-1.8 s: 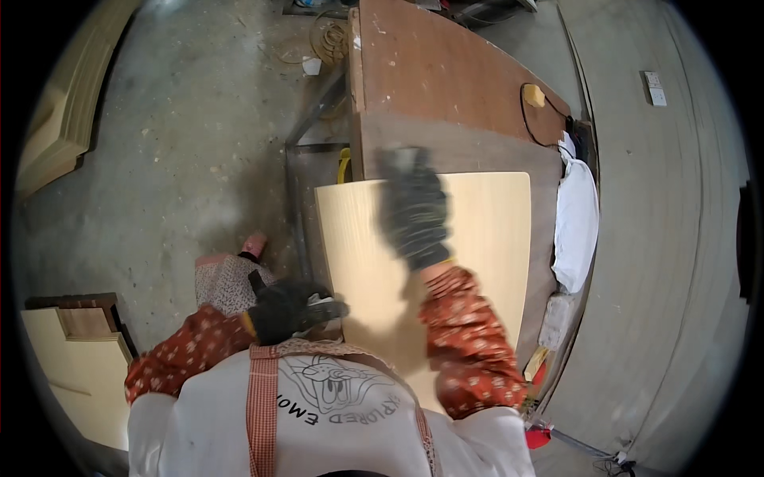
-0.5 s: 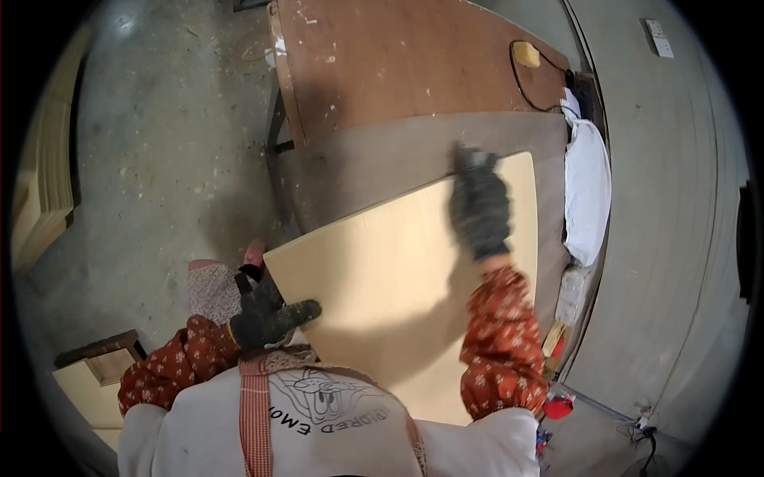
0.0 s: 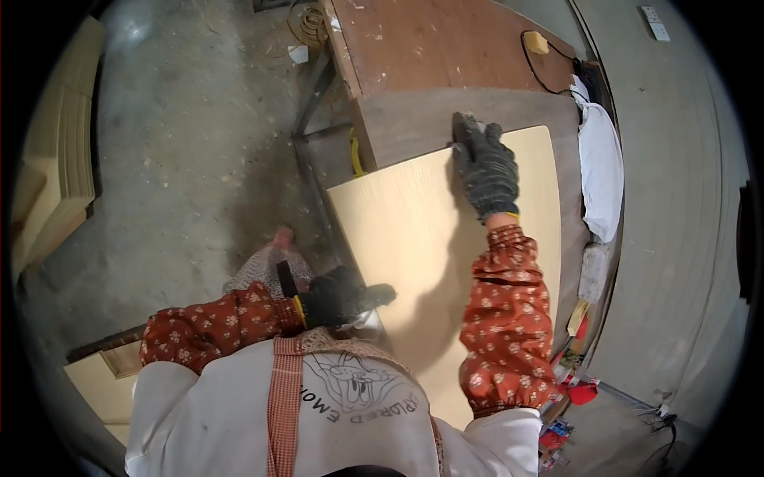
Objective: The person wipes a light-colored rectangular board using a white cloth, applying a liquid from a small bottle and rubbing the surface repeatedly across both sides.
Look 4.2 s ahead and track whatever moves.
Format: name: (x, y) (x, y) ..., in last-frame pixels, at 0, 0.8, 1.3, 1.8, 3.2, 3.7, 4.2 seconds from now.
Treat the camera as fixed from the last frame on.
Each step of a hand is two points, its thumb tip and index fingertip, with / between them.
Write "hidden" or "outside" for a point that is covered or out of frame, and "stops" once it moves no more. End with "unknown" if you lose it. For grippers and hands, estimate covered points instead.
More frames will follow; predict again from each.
white cloth: (368, 320) (267, 98) (381, 85) (386, 66) (386, 67) (386, 65) (412, 97)
gray sanding block: (470, 126) (423, 389) (339, 106) (355, 114) (401, 235) (387, 186) (388, 219)
left hand: (370, 295)/(365, 292) (319, 81)/(322, 70) (434, 139)/(434, 128) (436, 131)/(438, 113) (437, 119)/(433, 101) (435, 112)/(430, 97) (439, 164)/(447, 146)
right hand: (461, 148)/(463, 121) (419, 389)/(442, 382) (321, 116)/(351, 107) (344, 103)/(374, 123) (375, 189)/(414, 196) (363, 162)/(408, 174) (371, 189)/(406, 196)

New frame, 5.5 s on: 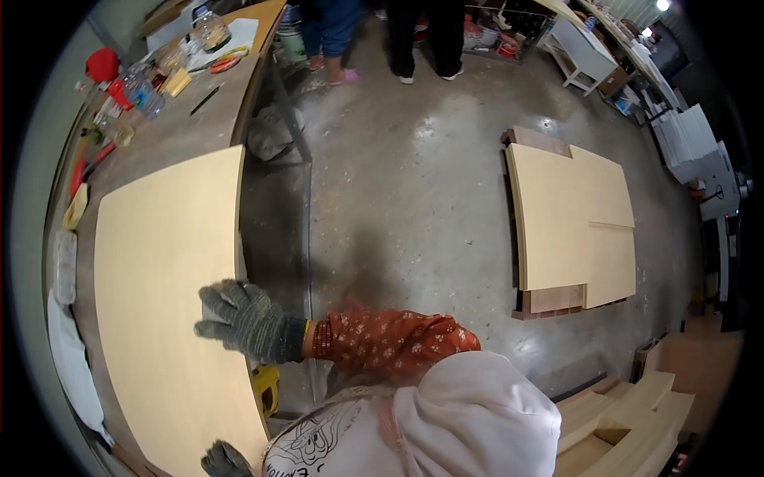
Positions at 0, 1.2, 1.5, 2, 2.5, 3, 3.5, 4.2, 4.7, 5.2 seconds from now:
white cloth: hidden (185, 325) (171, 293) (184, 418) (179, 363) (186, 393) (203, 467) (207, 463) (198, 440) (195, 419)
small clear bottle with white cap: hidden (83, 179) (83, 179) (83, 179) (79, 198) (77, 215) (104, 351) (122, 396) (132, 401) (129, 402)
gray sanding block: (227, 304) (180, 154) (169, 159) (175, 152) hidden hidden hidden hidden hidden hidden
left hand: (236, 450)/(230, 453) (214, 260)/(211, 270) (182, 304)/(165, 295) (198, 412)/(187, 436) (202, 365)/(179, 378) (203, 392)/(186, 413) (208, 458)/(213, 473) (210, 455)/(214, 465) (211, 437)/(206, 454) (215, 420)/(197, 431)
right hand: (227, 347)/(200, 326) (178, 175)/(159, 159) (158, 168)/(143, 164) (134, 139)/(137, 128) (107, 187)/(110, 144) (94, 217)/(83, 196) (133, 330)/(102, 330) (124, 371)/(110, 384) (140, 373)/(126, 390) (134, 382)/(125, 393)

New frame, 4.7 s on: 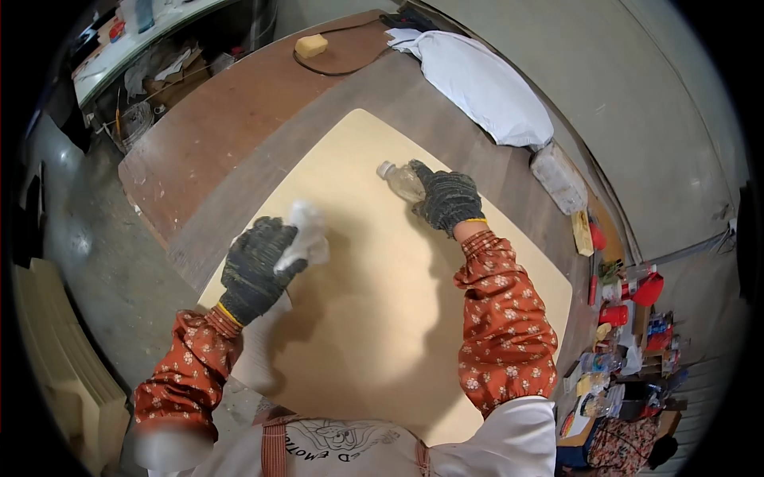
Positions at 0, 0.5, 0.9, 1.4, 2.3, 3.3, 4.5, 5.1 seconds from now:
white cloth: (306, 236) (327, 259) (336, 209) (432, 200) (385, 257) (463, 196) (518, 306) (520, 273)
small clear bottle with white cap: (403, 181) (406, 174) (424, 170) (518, 227) (514, 229) (517, 230) (558, 357) (558, 340)
left hand: (299, 259)/(287, 227) (311, 284)/(315, 251) (323, 230)/(324, 196) (421, 209)/(416, 183) (379, 269)/(389, 234) (448, 209)/(447, 185) (531, 298)/(537, 294) (532, 251)/(531, 246)
right hand: (415, 210)/(417, 164) (415, 194)/(415, 161) (420, 193)/(432, 156) (475, 228)/(519, 225) (474, 224)/(519, 225) (475, 226)/(516, 225) (530, 364)/(557, 336) (515, 342)/(549, 321)

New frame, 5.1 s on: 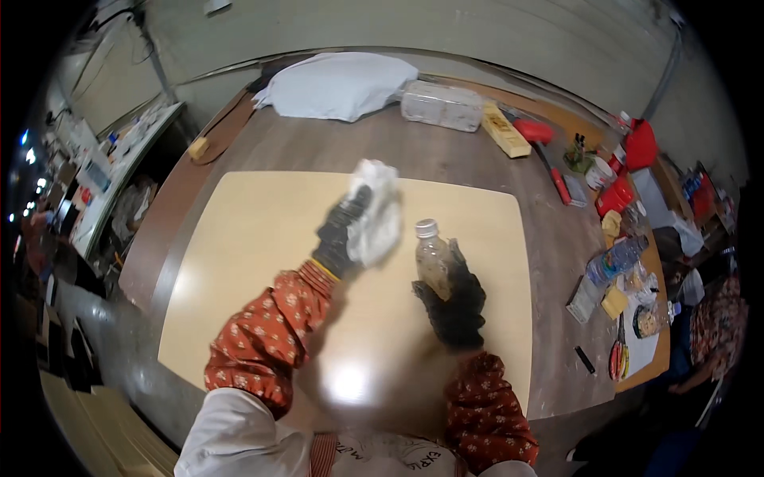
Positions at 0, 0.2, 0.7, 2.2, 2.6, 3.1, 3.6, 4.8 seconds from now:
white cloth: (375, 215) (306, 175) (484, 182) (538, 299) (514, 371) (472, 336) (518, 289) (530, 316)
small clear bottle with white cap: (433, 259) (493, 286) (483, 286) (534, 303) (573, 393) (494, 355) (544, 362) (569, 448)
left hand: (357, 187)/(378, 183) (317, 176)/(307, 179) (488, 191)/(474, 180) (521, 292)/(521, 277) (498, 382)/(508, 368) (477, 320)/(491, 311) (508, 298)/(510, 268) (515, 330)/(533, 303)
right hand: (420, 286)/(451, 244) (461, 299)/(509, 269) (451, 299)/(500, 273) (506, 309)/(555, 288) (545, 405)/(590, 390) (506, 385)/(522, 347) (516, 366)/(554, 356) (552, 436)/(578, 443)

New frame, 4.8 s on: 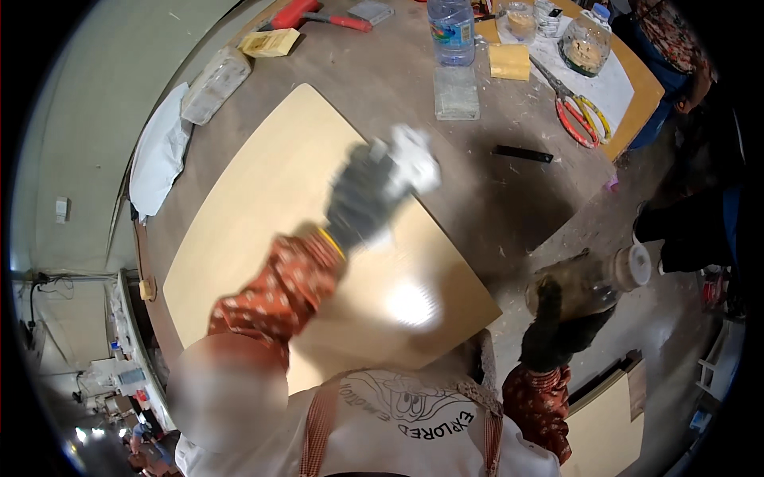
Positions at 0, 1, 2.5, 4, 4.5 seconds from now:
white cloth: (408, 163) (442, 209) (391, 381) (229, 257) (188, 318)
small clear bottle with white cap: (587, 284) (609, 305) (474, 385) (452, 326) (212, 343)
left hand: (409, 188)/(395, 150) (421, 230)/(410, 194) (401, 362)/(406, 324) (271, 243)/(250, 224) (220, 333)/(213, 323)
right hand: (547, 283)/(599, 268) (563, 308)/(627, 292) (483, 381)/(469, 361) (427, 336)/(472, 308) (236, 363)/(215, 319)

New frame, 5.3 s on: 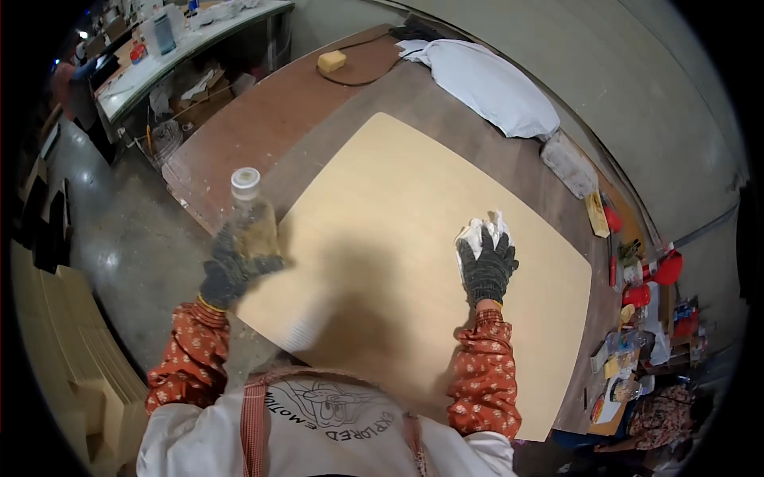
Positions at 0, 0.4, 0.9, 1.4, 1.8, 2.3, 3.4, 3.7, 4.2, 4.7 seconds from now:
white cloth: (480, 236) (291, 226) (366, 241) (387, 240) (497, 242) (517, 200) (330, 159) (274, 230) (279, 248) (260, 300)
small clear bottle with white cap: (252, 218) (251, 191) (308, 227) (342, 237) (255, 132) (243, 143) stops
left hand: (272, 255)/(265, 209) (271, 236)/(249, 187) (277, 224)/(296, 190) (318, 243)/(326, 212) (278, 162)/(252, 139) (221, 220)/(211, 204) (303, 325)/(306, 318) (301, 297)/(308, 291) (362, 328)/(373, 322) (345, 310)/(358, 308)
right hand: (459, 246)/(485, 225) (297, 266)/(302, 234) (348, 243)/(362, 207) (373, 249)/(392, 217) (510, 237)/(510, 219) (499, 201)/(510, 188) (318, 200)/(308, 178) (285, 264)/(259, 237) (290, 281)/(264, 256) (275, 316)/(253, 308)

